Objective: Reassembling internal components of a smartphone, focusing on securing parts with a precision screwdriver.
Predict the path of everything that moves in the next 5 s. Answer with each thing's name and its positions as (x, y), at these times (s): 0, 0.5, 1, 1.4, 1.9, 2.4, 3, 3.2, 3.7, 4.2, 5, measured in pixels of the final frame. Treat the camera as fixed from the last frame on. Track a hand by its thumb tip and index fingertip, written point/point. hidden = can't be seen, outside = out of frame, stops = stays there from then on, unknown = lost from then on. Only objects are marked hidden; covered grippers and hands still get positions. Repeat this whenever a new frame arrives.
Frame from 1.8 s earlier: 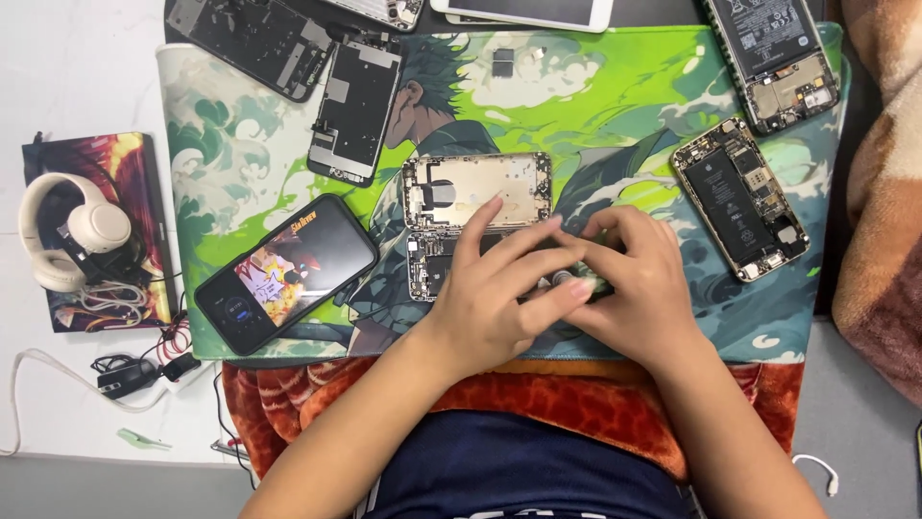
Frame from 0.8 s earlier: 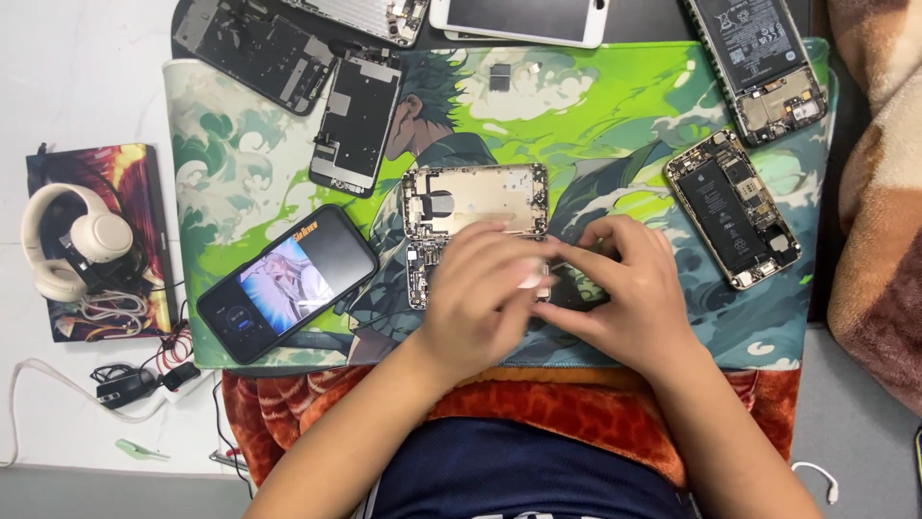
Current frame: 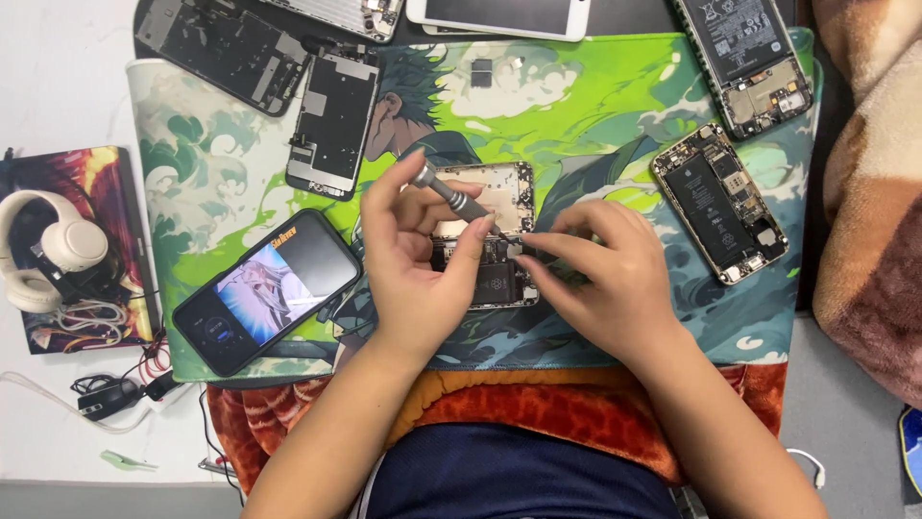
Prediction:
gray precision screwdriver: (457, 199) (454, 202) (458, 203) (455, 204) (460, 205) (480, 219) (532, 249) (533, 248) hidden hidden hidden
left hand: (483, 221)/(421, 161) (480, 222)/(418, 163) (482, 222)/(422, 166) (481, 224)/(417, 170) (484, 224)/(425, 171) (503, 240)/(459, 189) (544, 264)/(536, 233) (545, 263)/(537, 232) (560, 263)/(557, 248) (540, 274)/(562, 262) (573, 264)/(563, 250)
right hand: (520, 251)/(526, 237) (510, 248)/(513, 242) (509, 248)/(514, 241) (513, 247)/(515, 242) (512, 248)/(516, 244) (525, 291)/(544, 226) (523, 296)/(541, 243) (524, 299)/(541, 244) (534, 287)/(555, 264) stops

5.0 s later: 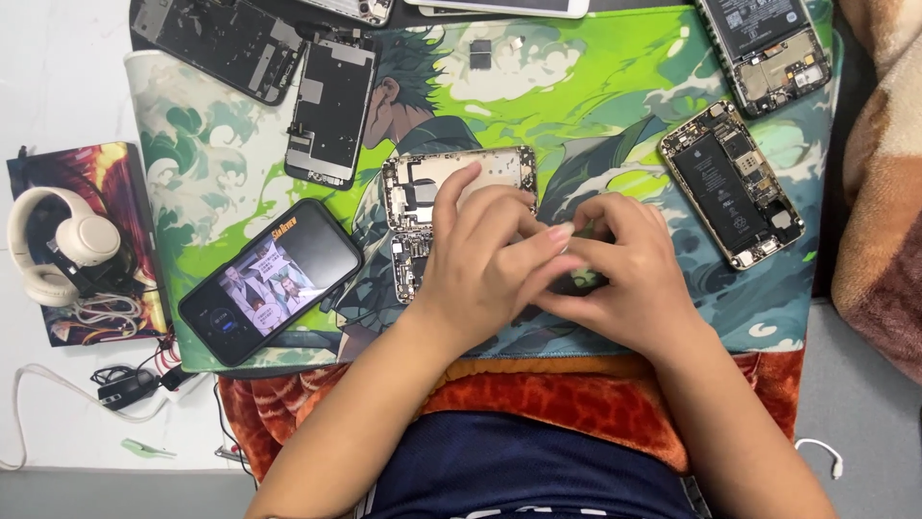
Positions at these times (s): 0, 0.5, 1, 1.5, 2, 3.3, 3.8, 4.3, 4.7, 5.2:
gray precision screwdriver: hidden hidden hidden (540, 258) (457, 159) (496, 214) (496, 214) (498, 211) (500, 212) (461, 206)
left hand: (575, 249)/(562, 235) (549, 266)/(571, 263) (566, 251)/(563, 237) (541, 253)/(544, 247) (472, 178)/(440, 136) (513, 235)/(473, 192) (512, 232)/(472, 189) (512, 228)/(473, 186) (516, 230)/(478, 191) (474, 222)/(430, 181)
right hand: (531, 278)/(557, 252) (540, 274)/(562, 257) (526, 281)/(556, 261) (526, 287)/(549, 250) (522, 306)/(540, 231) (532, 251)/(544, 229) (540, 240)/(548, 246) (540, 243)/(547, 246) (539, 241)/(547, 246) (532, 274)/(544, 226)

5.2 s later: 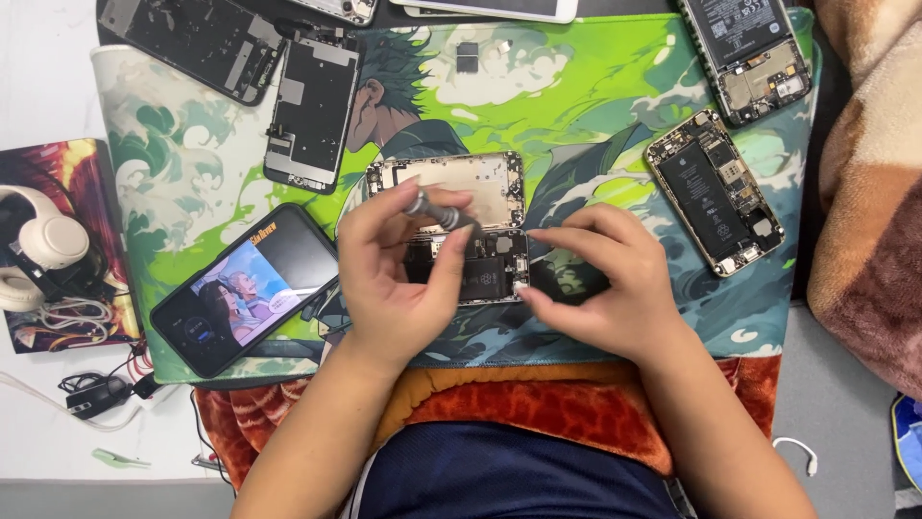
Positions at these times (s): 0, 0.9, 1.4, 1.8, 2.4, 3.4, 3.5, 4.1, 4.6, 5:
gray precision screwdriver: (447, 216) (407, 233) (418, 236) (424, 239) (418, 237) (420, 236) (426, 244) (409, 236) (398, 230) (393, 231)
left hand: (460, 232)/(414, 191) (421, 241)/(387, 219) (424, 246)/(406, 225) (434, 251)/(414, 233) (431, 247)/(407, 227) (431, 245)/(407, 227) (437, 248)/(416, 233) (424, 242)/(389, 224) (417, 244)/(361, 218) (412, 242)/(355, 216)
right hand: (518, 283)/(531, 235) (496, 301)/(501, 228) (495, 301)/(502, 229) (496, 300)/(501, 229) (495, 301)/(502, 229) (494, 302)/(501, 228) (494, 302)/(501, 228) (494, 301)/(504, 229) (491, 298)/(502, 235) (466, 262)/(466, 257)

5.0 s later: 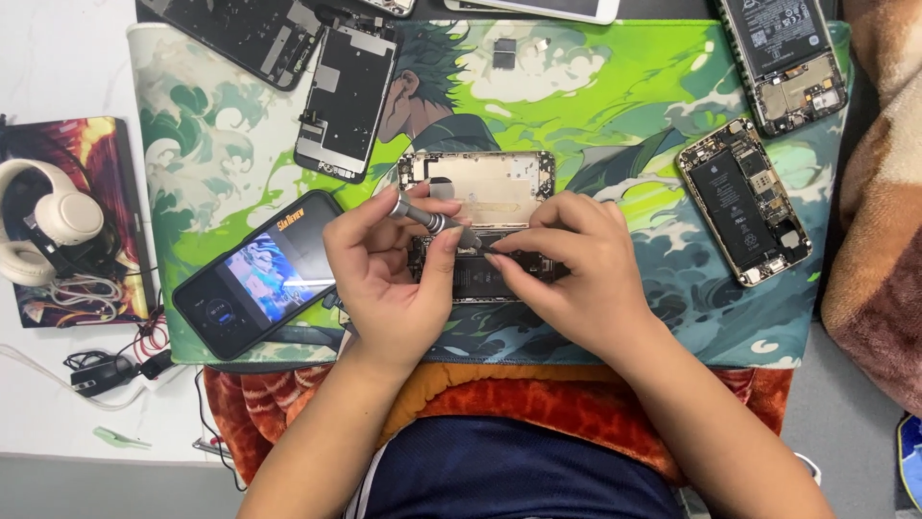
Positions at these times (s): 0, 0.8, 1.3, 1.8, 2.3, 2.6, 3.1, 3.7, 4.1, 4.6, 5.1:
gray precision screwdriver: (431, 221) (440, 228) (441, 229) (437, 227) (428, 213) (436, 215) (466, 237) hidden hidden hidden hidden
left hand: (448, 233)/(396, 203) (454, 241)/(405, 210) (454, 240)/(406, 210) (451, 240)/(404, 213) (448, 225)/(407, 197) (454, 225)/(421, 199) (470, 245)/(467, 229) (492, 222)/(469, 215) (489, 230)/(477, 229) (486, 254)/(503, 258) (504, 222)/(469, 225)
right hand: (495, 256)/(496, 251) (495, 256)/(500, 255) (494, 254)/(500, 255) (490, 262)/(497, 243) (486, 308)/(502, 225) (486, 307)/(503, 226) (486, 306)/(504, 226) (486, 306)/(510, 232) (488, 305)/(506, 227) (492, 296)/(505, 226) (488, 307)/(515, 236)

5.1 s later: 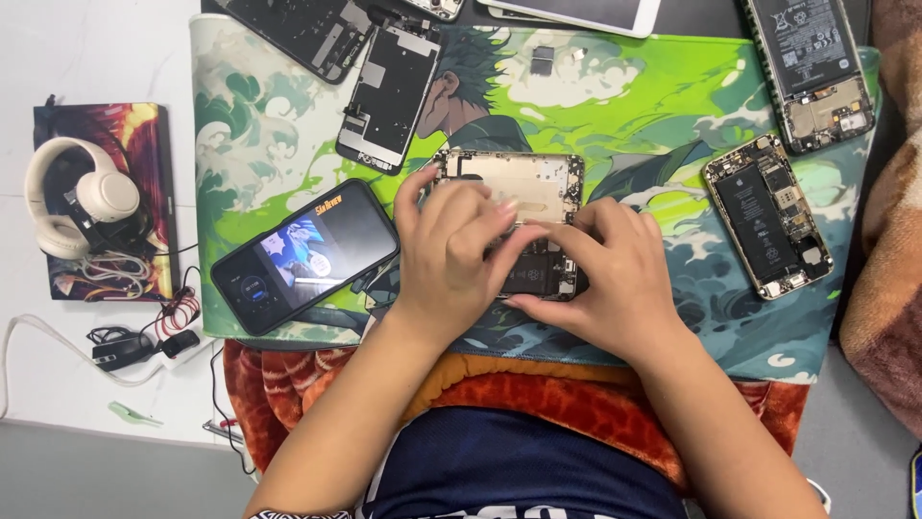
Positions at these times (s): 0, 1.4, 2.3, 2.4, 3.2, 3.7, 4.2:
gray precision screwdriver: hidden (487, 216) hidden hidden (465, 226) (453, 221) (524, 220)
left hand: (534, 216)/(506, 212) (499, 228)/(486, 198) (476, 271)/(507, 242) (483, 263)/(511, 233) (476, 238)/(432, 219) (474, 228)/(426, 213) (539, 230)/(532, 201)
right hand: (511, 300)/(541, 233) (509, 301)/(531, 224) (512, 295)/(532, 220) (513, 294)/(534, 221) (511, 231)/(522, 233) (521, 196)/(516, 194) (534, 289)/(550, 217)

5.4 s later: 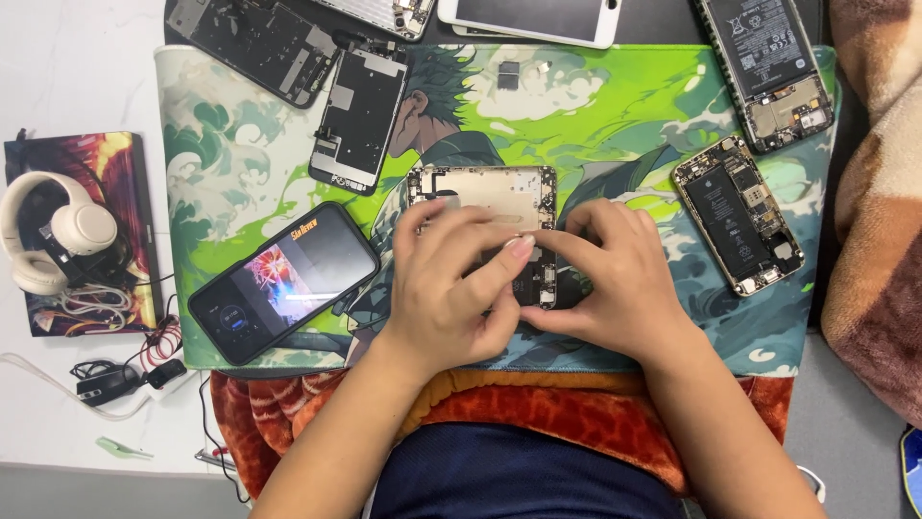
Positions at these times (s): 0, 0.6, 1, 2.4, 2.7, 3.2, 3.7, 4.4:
gray precision screwdriver: hidden hidden hidden hidden (459, 229) (432, 222) (518, 260) (538, 251)
left hand: (504, 272)/(534, 245) (508, 253)/(515, 239) (505, 248)/(508, 240) (514, 249)/(519, 239) (469, 236)/(436, 225) (447, 230)/(403, 217) (529, 272)/(520, 252) (532, 265)/(539, 243)
right hand: (518, 305)/(532, 235) (523, 317)/(541, 240) (673, 417)/(672, 414) (693, 371)/(687, 402) (512, 252)/(517, 225) (503, 209)/(501, 210) (533, 302)/(543, 228) (531, 307)/(542, 235)

